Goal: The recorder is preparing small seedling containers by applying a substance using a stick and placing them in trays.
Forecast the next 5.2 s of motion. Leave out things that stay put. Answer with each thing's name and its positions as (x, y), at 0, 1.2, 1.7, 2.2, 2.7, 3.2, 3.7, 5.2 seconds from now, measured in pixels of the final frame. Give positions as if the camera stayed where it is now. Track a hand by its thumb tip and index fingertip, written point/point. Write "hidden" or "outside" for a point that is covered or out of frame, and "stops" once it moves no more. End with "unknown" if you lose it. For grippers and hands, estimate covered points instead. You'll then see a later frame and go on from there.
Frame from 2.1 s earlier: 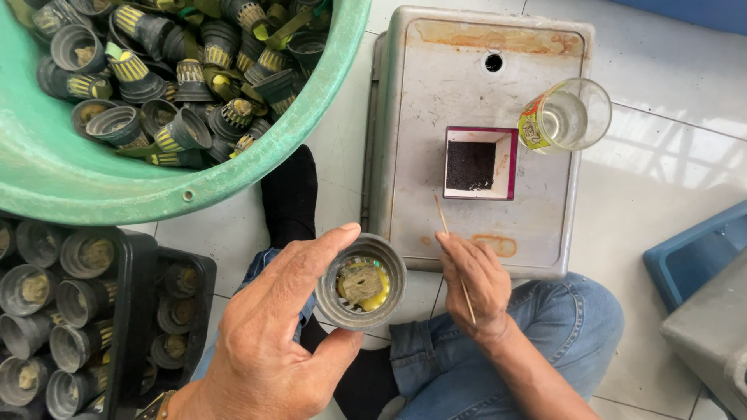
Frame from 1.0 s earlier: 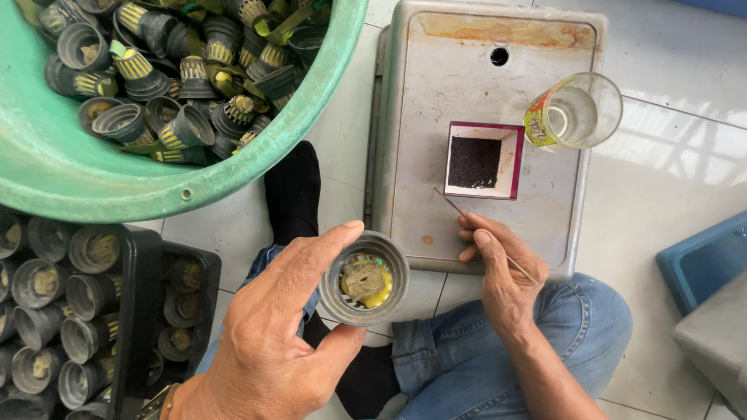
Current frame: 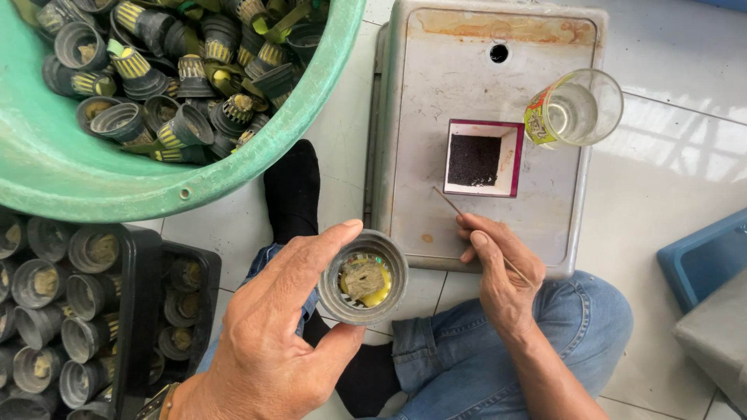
thin wooden stick: (482, 236) (480, 261) (491, 257) (581, 263) (552, 273) (552, 271) (560, 271) (597, 164)
gray net pot with bright green wick: (362, 276) (361, 273) (365, 269) (367, 294) (375, 277) (374, 278) (379, 276) (369, 255)
left hand: (355, 318)/(350, 225) (353, 315)/(347, 221) (354, 310)/(352, 216) (358, 332)/(372, 238) (367, 311)/(383, 224) (361, 315)/(379, 224) (366, 312)/(384, 223) (349, 291)/(363, 207)
right hand: (476, 232)/(468, 214) (460, 256)/(450, 247) (512, 254)/(489, 253) (576, 258)/(568, 249) (544, 269)/(537, 260) (543, 264)/(538, 259) (552, 264)/(546, 259) (575, 160)/(563, 156)

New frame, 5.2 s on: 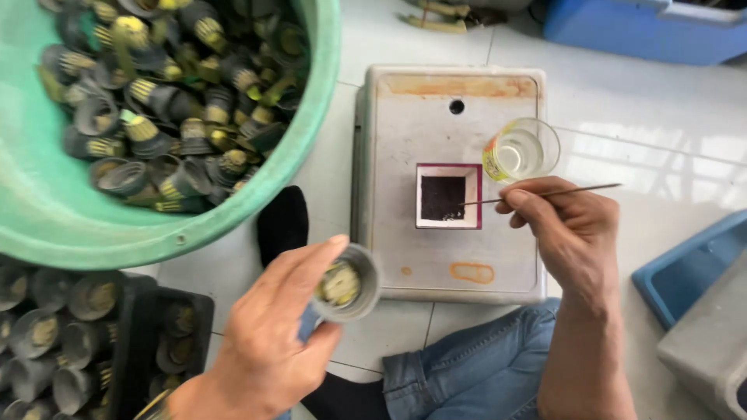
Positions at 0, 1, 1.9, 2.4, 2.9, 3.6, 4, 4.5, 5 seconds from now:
thin wooden stick: (540, 194) (499, 205) (571, 190) (563, 220) (554, 218) (553, 223) (566, 235) (577, 237) (606, 251)
gray net pot with bright green wick: (344, 282) (307, 287) (445, 198) (453, 209) (455, 209) (454, 214) (462, 214) (466, 213) (460, 216)
left hand: (331, 316)/(335, 241) (313, 317)/(298, 241) (428, 228)/(445, 153) (422, 237)/(469, 165) (427, 236)/(470, 161) (423, 239)/(467, 171) (430, 242)/(480, 186) (436, 241)/(465, 202) (429, 248)/(455, 215)
right hand: (521, 191)/(513, 189) (476, 203)/(476, 201) (598, 185)/(573, 188) (561, 223)/(540, 216) (547, 222)/(530, 215) (535, 227)/(521, 217) (521, 238)/(516, 213) (520, 231)/(519, 210) (548, 238)/(550, 224)

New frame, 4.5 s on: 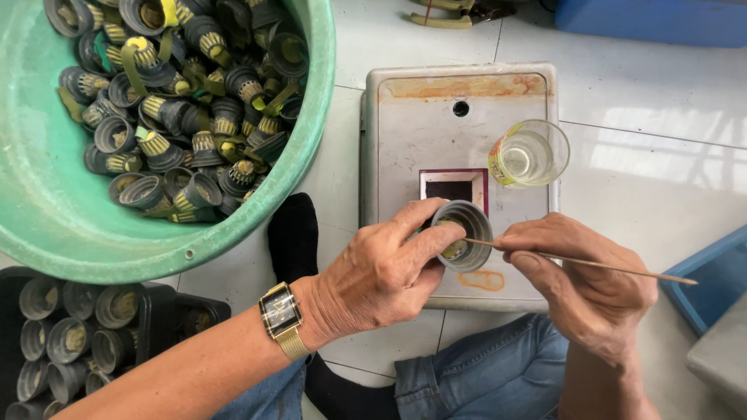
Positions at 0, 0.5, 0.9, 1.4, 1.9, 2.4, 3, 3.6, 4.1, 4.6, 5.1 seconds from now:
thin wooden stick: (577, 261) (606, 278) (607, 262) (592, 257) (592, 259) (595, 268) (603, 201) (446, 304) (495, 294) (531, 289) hidden
gray net pot with bright green wick: (461, 236) (456, 238) (462, 240) (467, 241) (468, 240) (469, 244) (350, 208) (16, 289) (33, 410) outside outside
left hand: (433, 264)/(458, 226) (426, 271)/(449, 239) (435, 274)/(454, 229) (438, 274)/(458, 228) (441, 274)/(460, 228) (441, 273)/(462, 233) (352, 248)/(341, 214) (2, 319)/outside outside outside outside
right hand: (518, 254)/(515, 233) (544, 263)/(546, 248) (565, 259)/(554, 245) (554, 254)/(547, 238) (552, 255)/(546, 238) (540, 249)/(536, 241) (608, 211)/(612, 224) (436, 313)/(436, 312) (484, 299)/(484, 298) (526, 287)/(527, 286) (548, 298)/(548, 297)

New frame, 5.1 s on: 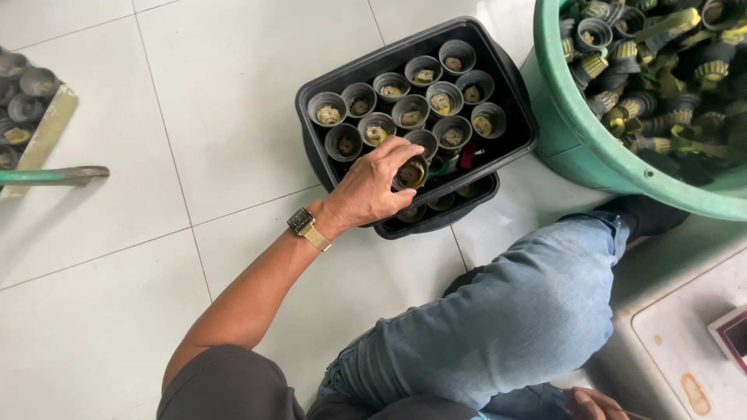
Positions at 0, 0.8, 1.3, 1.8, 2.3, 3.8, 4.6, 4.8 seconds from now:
thin wooden stick: hidden hidden (622, 390) outside outside outside outside outside
upturned gray plastic tub: (694, 350) (694, 350) (694, 350) outside outside outside stops
left hand: (411, 193)/(419, 150) (436, 189)/(444, 156) (658, 180)/(685, 150) (741, 343)/(716, 277) (695, 294)/(666, 250) (681, 219)/(715, 172) (618, 106)/(620, 105) (592, 121)/(598, 119)
right hand: (583, 394)/(576, 393) (582, 388)/(577, 384) (626, 399)/(619, 390) outside outside outside outside (612, 415)/(614, 418)

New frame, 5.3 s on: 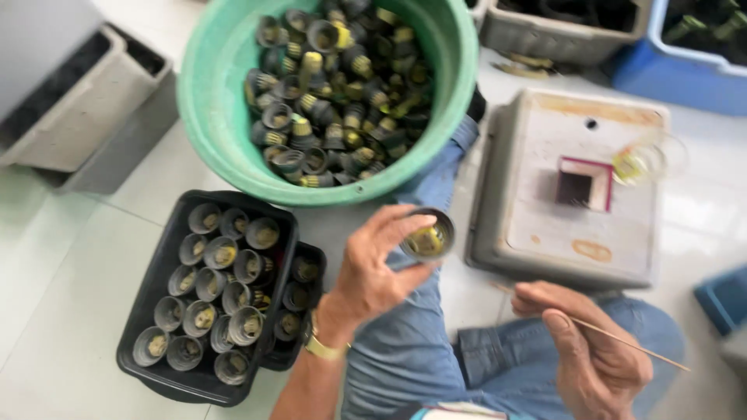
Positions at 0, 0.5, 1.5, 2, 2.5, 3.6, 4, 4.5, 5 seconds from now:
thin wooden stick: (589, 327) (628, 419) outside outside (603, 416) (608, 358) (648, 359) (644, 349) (651, 376)
gray net pot with olive wick: (425, 234) (504, 317) (520, 337) (527, 340) (518, 338) (499, 309) (498, 300) (512, 310) (515, 304)
left hand: (438, 263)/(430, 218) (487, 334)/(510, 278) (493, 353)/(538, 305) (509, 351)/(544, 316) (509, 351)/(531, 312) (485, 335)/(499, 271) (478, 294)/(502, 262) (492, 298)/(518, 270) (498, 303)/(513, 261)
right hand: (552, 311)/(544, 290) (549, 370)/(559, 355) (573, 365)/(587, 354) (578, 367)/(597, 349) (545, 359)/(561, 346) (559, 333)/(572, 321) (614, 354)/(612, 338) (585, 335)/(585, 322) (609, 363)/(612, 346)

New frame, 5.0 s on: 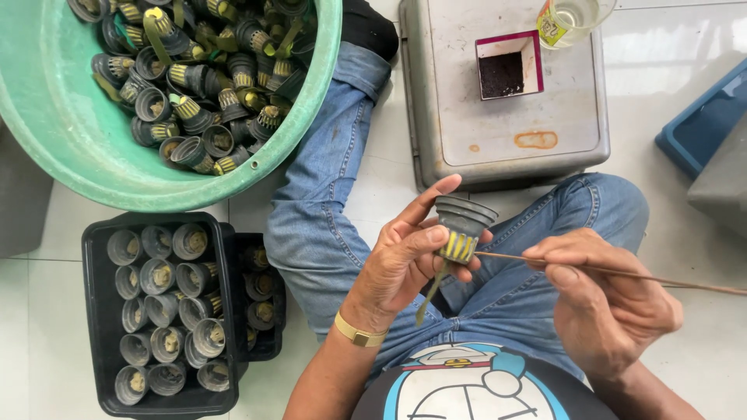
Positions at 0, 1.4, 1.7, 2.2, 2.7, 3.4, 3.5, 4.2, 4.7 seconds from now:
thin wooden stick: (609, 273) (570, 272) (518, 291) (582, 336) (590, 339) (584, 332) (584, 332) (544, 312) (578, 305)
gray net pot with olive wick: (463, 226) (459, 225) (462, 226) (471, 245) (481, 265) (488, 264) (490, 265) (487, 259) (485, 260)
left hand: (441, 232)/(457, 178) (454, 230)/(455, 188) (468, 238)/(466, 207) (471, 266)/(437, 215) (481, 279)/(473, 249) (468, 272)/(484, 243) (468, 272)/(487, 245) (478, 272)/(477, 233) (475, 272)/(483, 235)
right hand: (566, 268)/(567, 250) (514, 250)/(520, 240) (494, 254)/(495, 243) (554, 322)/(578, 311) (534, 293)/(550, 281) (513, 284)/(529, 271) (513, 284)/(529, 268) (515, 262)/(519, 255) (517, 264)/(525, 254)

